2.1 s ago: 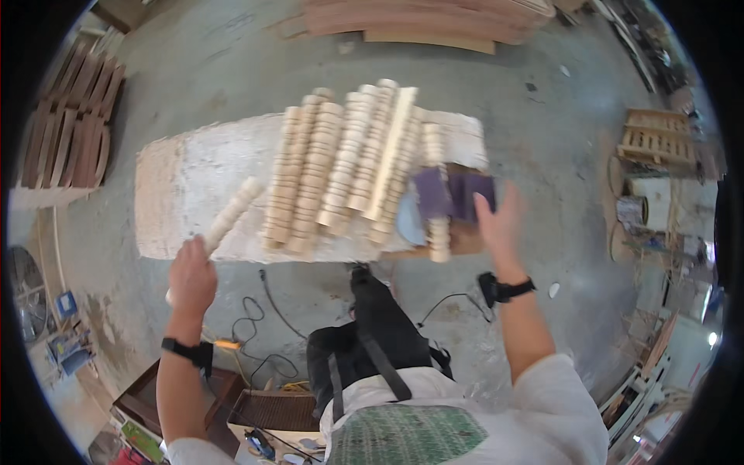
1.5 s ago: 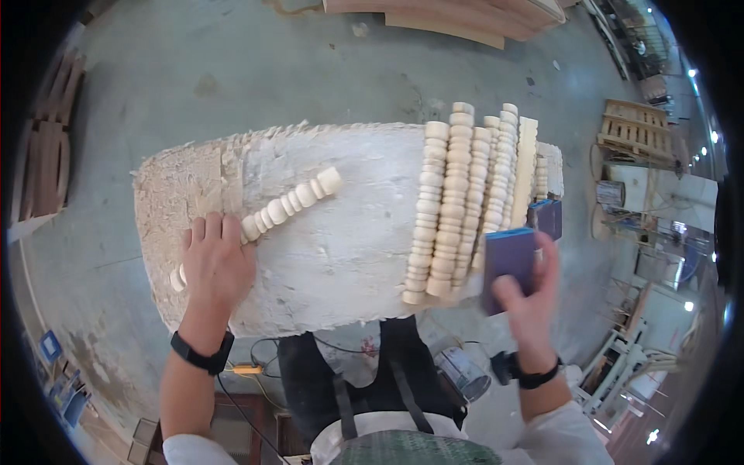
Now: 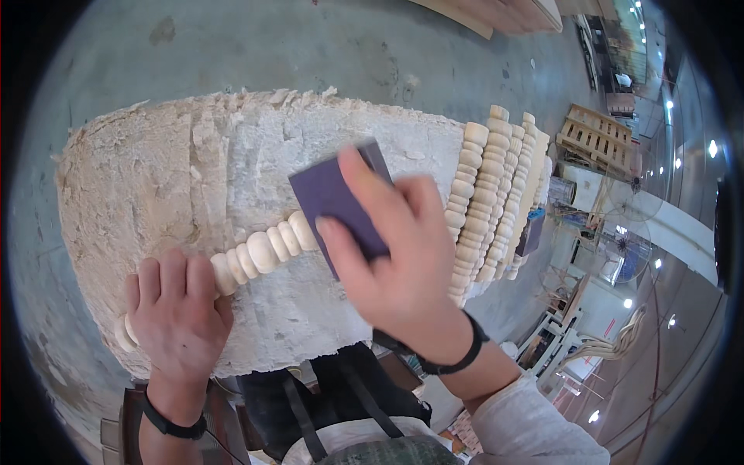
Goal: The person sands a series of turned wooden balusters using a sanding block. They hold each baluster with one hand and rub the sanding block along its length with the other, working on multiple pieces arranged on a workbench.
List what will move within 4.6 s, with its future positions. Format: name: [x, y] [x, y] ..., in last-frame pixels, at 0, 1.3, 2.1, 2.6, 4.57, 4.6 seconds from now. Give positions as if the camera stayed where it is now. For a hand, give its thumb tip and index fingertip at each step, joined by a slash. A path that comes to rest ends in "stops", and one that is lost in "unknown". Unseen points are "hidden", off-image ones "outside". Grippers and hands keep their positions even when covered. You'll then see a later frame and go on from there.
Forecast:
purple and blue sanding block: [344, 209] [344, 201] [404, 248] [341, 188] [344, 237] [343, 256]
left hand: [206, 285]/[199, 281] [206, 279]/[204, 278] [246, 287]/[191, 259] [261, 277]/[211, 292] stops
right hand: [334, 227]/[352, 155] [339, 222]/[339, 157] [394, 263]/[425, 206] [338, 199]/[332, 144] [312, 262]/[341, 194] [317, 276]/[344, 211]

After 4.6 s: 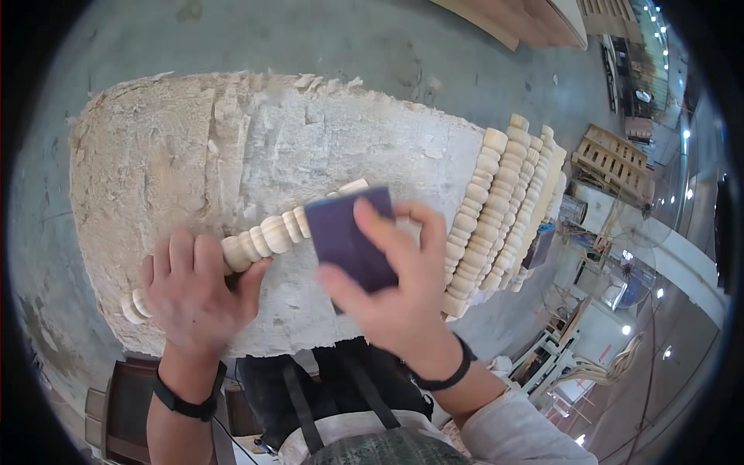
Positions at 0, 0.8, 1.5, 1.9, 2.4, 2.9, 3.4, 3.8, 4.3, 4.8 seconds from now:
turned wooden baluster: [238, 251] [235, 239] [237, 247] [238, 247] [238, 244] [233, 245] [227, 234] [218, 228] [209, 256] [234, 325]
purple and blue sanding block: [353, 245] [349, 272] [341, 227] [343, 239] [326, 246] [291, 182] [385, 268] [392, 271] stops
left hand: [266, 256]/[212, 264] [263, 248]/[209, 254] [271, 249]/[216, 260] [271, 248]/[215, 260] [271, 246]/[216, 256] [268, 246]/[214, 255] [242, 249]/[209, 242] [204, 280]/[218, 201] [223, 316]/[207, 223] [227, 353]/[178, 280]
right hand: [324, 263]/[359, 200] [324, 293]/[351, 247] [326, 244]/[338, 199] [328, 255]/[336, 214] [312, 261]/[334, 214] [277, 197]/[289, 135] [372, 282]/[398, 243] [312, 376]/[310, 302] [320, 368]/[301, 310] [367, 318]/[357, 278]

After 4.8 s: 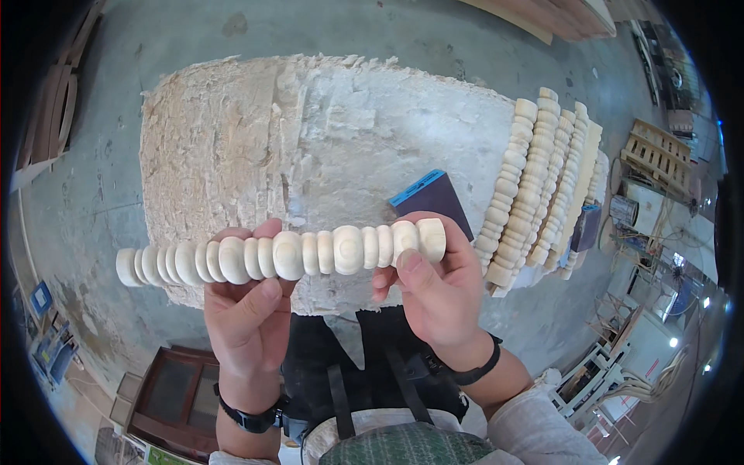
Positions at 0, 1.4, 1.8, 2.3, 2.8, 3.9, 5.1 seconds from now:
turned wooden baluster: [282, 256] [322, 228] [306, 214] [301, 220] [302, 225] [307, 218] [336, 221]
purple and blue sanding block: [431, 212] [431, 212] [425, 229] [390, 194] [390, 189] [414, 227] [413, 183]
left hand: [272, 286]/[237, 221] [286, 268]/[253, 233] [291, 251]/[253, 245] [296, 250]/[259, 242] [306, 243]/[262, 247] [302, 238]/[259, 249] [356, 220]/[328, 199]
right hand: [408, 255]/[401, 222] [423, 203]/[412, 149] [416, 248]/[451, 185] [379, 204]/[406, 137] [382, 195]/[397, 134] [400, 244]/[432, 186] [406, 198]/[403, 142]

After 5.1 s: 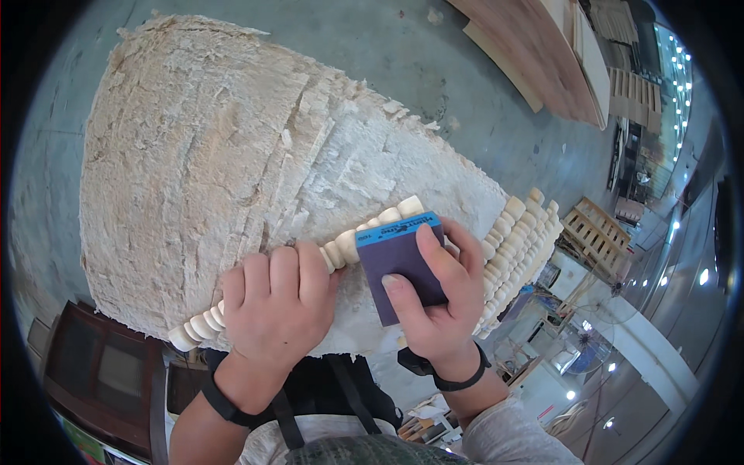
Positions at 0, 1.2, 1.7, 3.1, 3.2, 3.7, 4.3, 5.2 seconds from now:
turned wooden baluster: [302, 271] [296, 265] [294, 262] [292, 268] [293, 267] [302, 267] [292, 258] [256, 232]
purple and blue sanding block: [402, 266] [388, 291] [379, 265] [351, 285] [348, 268] [338, 268] [343, 270] [410, 319]
left hand: [322, 271]/[302, 247] [327, 256]/[298, 239] [326, 257]/[299, 238] [311, 267]/[295, 238] [315, 260]/[289, 229] [320, 267]/[280, 236] [309, 263]/[270, 242] [285, 230]/[260, 204]
right hand: [389, 277]/[414, 229] [378, 305]/[394, 269] [358, 283]/[406, 226] [334, 304]/[369, 239] [332, 291]/[370, 223] [325, 305]/[364, 239] [321, 306]/[367, 231] [406, 350]/[421, 288]

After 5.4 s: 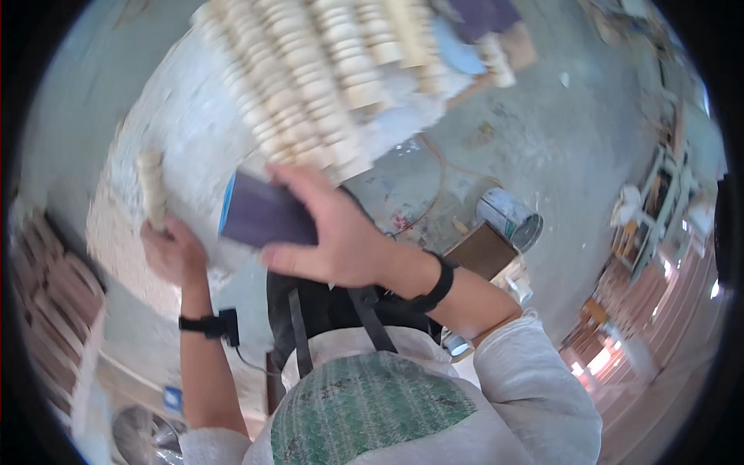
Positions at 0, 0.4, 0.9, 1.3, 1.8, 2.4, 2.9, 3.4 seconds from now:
turned wooden baluster: [158, 223] [152, 233] [149, 211] [148, 194] [155, 239] [136, 280] [156, 314] [184, 306]
purple and blue sanding block: [270, 215] [258, 271] [318, 195] [310, 175] [329, 203] [333, 235] [347, 244] [385, 249]
left hand: [166, 215]/[149, 220] [157, 222]/[139, 225] [179, 222]/[167, 205] [168, 202]/[155, 193] [169, 232]/[151, 234] [141, 261]/[125, 257] [160, 307]/[140, 306] [186, 305]/[167, 306]
right hand: [266, 263]/[274, 168] [257, 307]/[259, 243] [319, 196]/[313, 189] [326, 154]/[300, 145] [348, 187]/[319, 172] [353, 224]/[314, 221] [359, 226]/[317, 220] [404, 218]/[369, 209]

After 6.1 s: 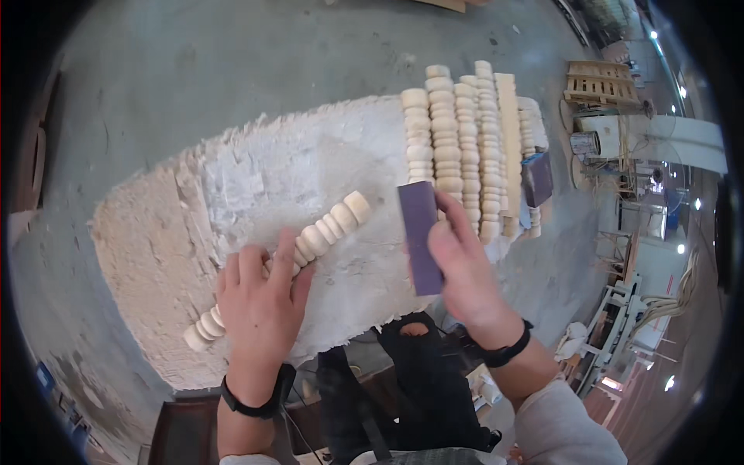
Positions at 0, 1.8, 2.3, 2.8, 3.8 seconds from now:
turned wooden baluster: [274, 272] [275, 265] [275, 265] [275, 265] [257, 289]
purple and blue sanding block: [421, 238] [365, 261] [365, 261] [342, 261] [305, 239]
right hand: [435, 219]/[424, 191] [348, 285]/[365, 235] [348, 285]/[366, 233] [337, 286]/[345, 226] [295, 250]/[280, 211]

